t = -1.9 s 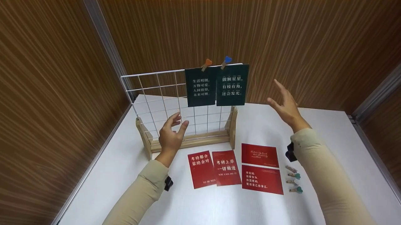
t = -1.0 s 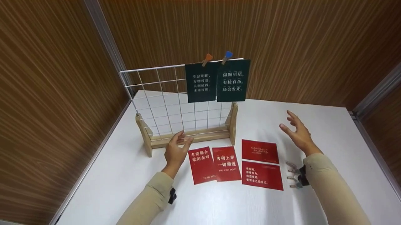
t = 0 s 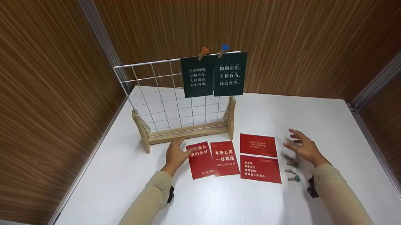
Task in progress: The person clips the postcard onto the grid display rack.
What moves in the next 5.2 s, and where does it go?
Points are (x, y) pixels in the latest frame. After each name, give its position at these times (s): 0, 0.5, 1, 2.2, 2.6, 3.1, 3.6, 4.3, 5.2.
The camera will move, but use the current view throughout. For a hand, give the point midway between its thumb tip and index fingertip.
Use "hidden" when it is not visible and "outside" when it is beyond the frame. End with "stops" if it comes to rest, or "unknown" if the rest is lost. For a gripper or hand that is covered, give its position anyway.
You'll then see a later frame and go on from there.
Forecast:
red postcard reading 考的都会 蒙的全对: (200, 160) (200, 160) (200, 160) (201, 159) (201, 160) (200, 160) (199, 159) (198, 156) (191, 147)
wooden clip with pink heart: (290, 158) (290, 158) (290, 158) (290, 157) (291, 156) (291, 155) (293, 151) (292, 137) (287, 121)
left hand: (194, 141) (194, 143) (194, 145) (193, 146) (194, 145) (193, 146) (191, 146) (190, 141) (183, 131)
right hand: (289, 135) (291, 147) (291, 153) (291, 156) (292, 154) (293, 153) (294, 149) (293, 137) (288, 121)

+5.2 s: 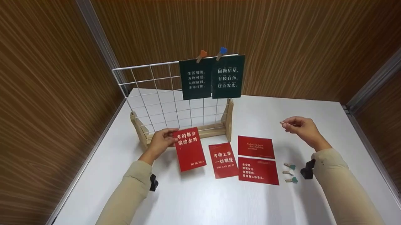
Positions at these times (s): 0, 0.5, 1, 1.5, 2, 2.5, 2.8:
red postcard reading 考的都会 蒙的全对: (189, 149) (187, 143) (185, 134) (183, 126) (179, 120) (176, 114) (174, 110)
wooden clip with pink heart: (284, 123) (278, 112) (271, 103) (264, 98) (255, 91) (241, 82) (231, 76)
left hand: (182, 133) (180, 126) (177, 117) (174, 108) (170, 101) (167, 95) (164, 91)
right hand: (285, 123) (279, 111) (276, 101) (269, 95) (261, 89) (248, 79) (238, 71)

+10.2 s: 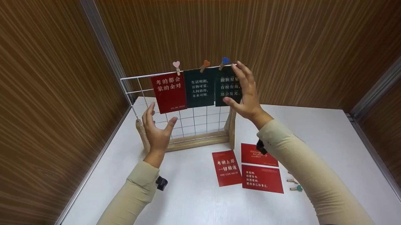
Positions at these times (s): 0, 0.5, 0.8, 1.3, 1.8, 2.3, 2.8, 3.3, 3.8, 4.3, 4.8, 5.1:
left hand: (168, 108) (188, 122) (197, 131) (209, 141) (217, 148) (221, 151) (222, 153) (222, 156) (222, 157) (221, 156) (219, 154) (216, 154)
right hand: (231, 81) (247, 96) (256, 105) (269, 121) (282, 133) (290, 144) (296, 153) (295, 164) (294, 171) stops

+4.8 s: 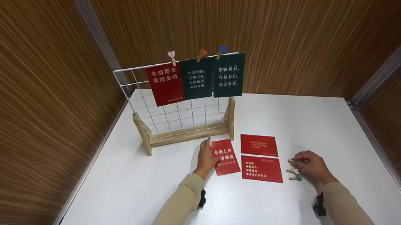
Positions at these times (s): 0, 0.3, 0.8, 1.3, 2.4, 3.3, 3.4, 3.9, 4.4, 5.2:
red postcard reading 考研上岸 一切顺遂: (225, 157) (222, 156) (217, 153) (208, 152) (196, 146) (185, 142) (183, 143) (175, 143) (166, 141) (152, 130)
wooden clip with green heart: (293, 161) (293, 160) (299, 152) (293, 147) (261, 138) (239, 132) (237, 130) (223, 125) (211, 124) (180, 114)
left hand: (219, 145) (216, 145) (211, 143) (203, 143) (191, 137) (178, 133) (176, 133) (168, 134) (158, 132) (144, 121)
right hand: (294, 160) (294, 159) (299, 152) (293, 146) (264, 136) (241, 131) (238, 130) (226, 126) (214, 122) (185, 111)

